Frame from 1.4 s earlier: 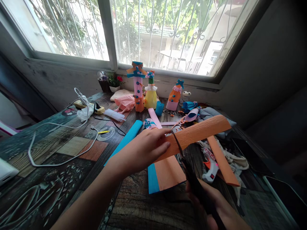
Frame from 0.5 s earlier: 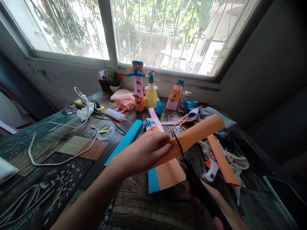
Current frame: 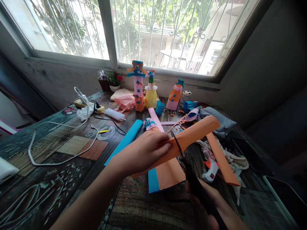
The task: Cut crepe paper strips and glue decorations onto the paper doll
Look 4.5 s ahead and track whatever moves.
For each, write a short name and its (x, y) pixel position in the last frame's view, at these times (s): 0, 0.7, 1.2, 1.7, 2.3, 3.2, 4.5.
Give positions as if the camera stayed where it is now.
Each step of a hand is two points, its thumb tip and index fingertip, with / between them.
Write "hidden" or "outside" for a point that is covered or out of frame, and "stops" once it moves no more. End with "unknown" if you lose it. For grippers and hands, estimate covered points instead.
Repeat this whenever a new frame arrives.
black-handled scissors: (188, 169) (187, 169) (189, 167) (195, 159) (186, 159) hidden (184, 155)
folded orange crepe paper strip: (178, 142) (179, 142) (170, 134) (159, 123) (179, 138) (186, 151) (130, 115)
thin orange crepe paper sliver: hidden hidden (191, 150) (191, 150) (191, 150) (191, 150) (185, 124)
left hand: (171, 144)/(166, 153) (170, 144)/(167, 151) (165, 135)/(160, 143) (155, 125)/(152, 131) (172, 140)/(166, 148) (183, 158)/(170, 159) (139, 114)/(139, 114)
right hand: (200, 223)/(185, 192) (200, 223)/(186, 194) (211, 213)/(186, 184) (196, 174)/(197, 168) (192, 163)/(188, 162) (196, 156)/(190, 156) (184, 131)/(183, 132)

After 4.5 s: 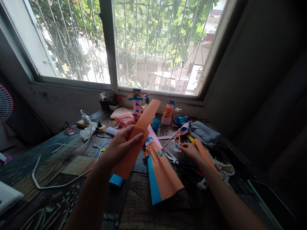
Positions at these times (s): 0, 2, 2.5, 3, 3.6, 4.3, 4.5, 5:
black-handled scissors: (178, 164) (178, 164) (178, 164) (178, 164) (183, 168) (189, 168) (182, 171) (181, 176)
folded orange crepe paper strip: (139, 135) (199, 199) (198, 201) (187, 185) (170, 159) (160, 144) (159, 142) (168, 156)
right hand: (179, 144)/(178, 145) (197, 191)/(193, 197) (197, 190)/(188, 193) (196, 179)/(188, 182) (188, 176)/(188, 169) (193, 186)/(189, 176) (193, 199)/(186, 185) (183, 195)/(181, 191)

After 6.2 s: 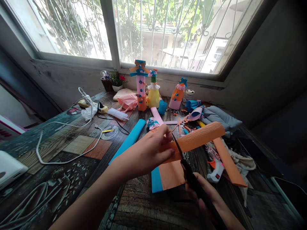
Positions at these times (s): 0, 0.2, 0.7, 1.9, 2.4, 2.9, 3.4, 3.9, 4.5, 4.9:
black-handled scissors: (186, 168) (186, 167) (186, 165) (213, 150) (189, 161) (192, 165) (191, 161) stops
folded orange crepe paper strip: (175, 148) (174, 148) (173, 147) (176, 135) (178, 139) (170, 171) (179, 180) (191, 140) (203, 142) (182, 169)
left hand: (172, 151)/(170, 144) (172, 149)/(168, 143) (173, 149)/(167, 141) (193, 135)/(190, 126) (196, 130)/(192, 120) (186, 149)/(176, 152) (185, 174)/(182, 174) (197, 133)/(193, 127) (195, 141)/(198, 140) (177, 174)/(178, 171)
right hand: (197, 199)/(184, 186) (197, 199)/(182, 183) (192, 194)/(184, 185) (206, 157)/(205, 166) (189, 169)/(193, 174) (196, 166)/(195, 165) (199, 165)/(192, 170) (213, 157)/(207, 160) (215, 159)/(208, 162) (192, 160)/(189, 167)

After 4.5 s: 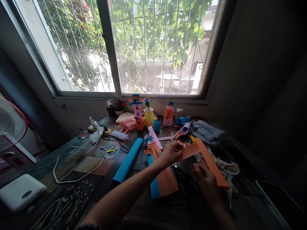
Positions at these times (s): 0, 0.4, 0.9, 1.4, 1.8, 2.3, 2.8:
folded orange crepe paper strip: (187, 152) (168, 174) (162, 188) (161, 193) (159, 196) (161, 199) (162, 199)
left hand: (181, 152)/(184, 151) (164, 178)/(166, 177) (165, 193)/(167, 189) (165, 195)/(165, 199) (166, 196)/(164, 198) (164, 193)/(168, 203) (169, 207)/(169, 207)
right hand: (194, 164)/(192, 169) (174, 166)/(174, 173) (166, 177)/(166, 184) (164, 183)/(163, 187) (164, 182)/(163, 183) (166, 180)/(166, 180) (166, 180)/(165, 180)

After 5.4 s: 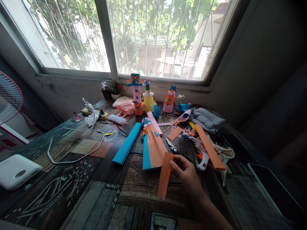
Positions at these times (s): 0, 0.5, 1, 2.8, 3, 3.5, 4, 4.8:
folded orange crepe paper strip: (166, 175) (165, 176) (170, 169) hidden (148, 132) (162, 137) (157, 130) (151, 120)
right hand: (170, 161)/(168, 159) (170, 161)/(167, 159) (175, 157)/(172, 154) (179, 154)/(176, 152) (179, 154)/(176, 153) (177, 156)/(176, 155) (182, 164)/(182, 157) (182, 158)/(173, 157)

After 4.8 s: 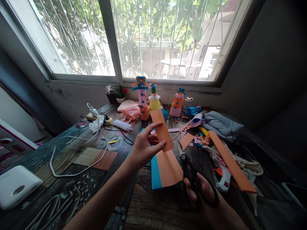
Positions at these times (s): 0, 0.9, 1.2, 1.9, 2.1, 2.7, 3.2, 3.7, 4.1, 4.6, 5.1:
black-handled scissors: (188, 167) (180, 173) (181, 169) (181, 168) stops
folded orange crepe paper strip: (162, 130) (165, 131) (170, 135) stops
left hand: (168, 143)/(162, 125) (166, 147)/(166, 124) (171, 152)/(172, 129) stops
right hand: (204, 182)/(190, 176) (188, 181)/(180, 176) (189, 180)/(180, 175) (202, 221)/(183, 171) (199, 218)/(184, 172) (195, 210)/(182, 171) (193, 206)/(185, 171) (191, 204)/(183, 172) (192, 203)/(183, 172) (192, 202)/(183, 172) (191, 199)/(181, 172)

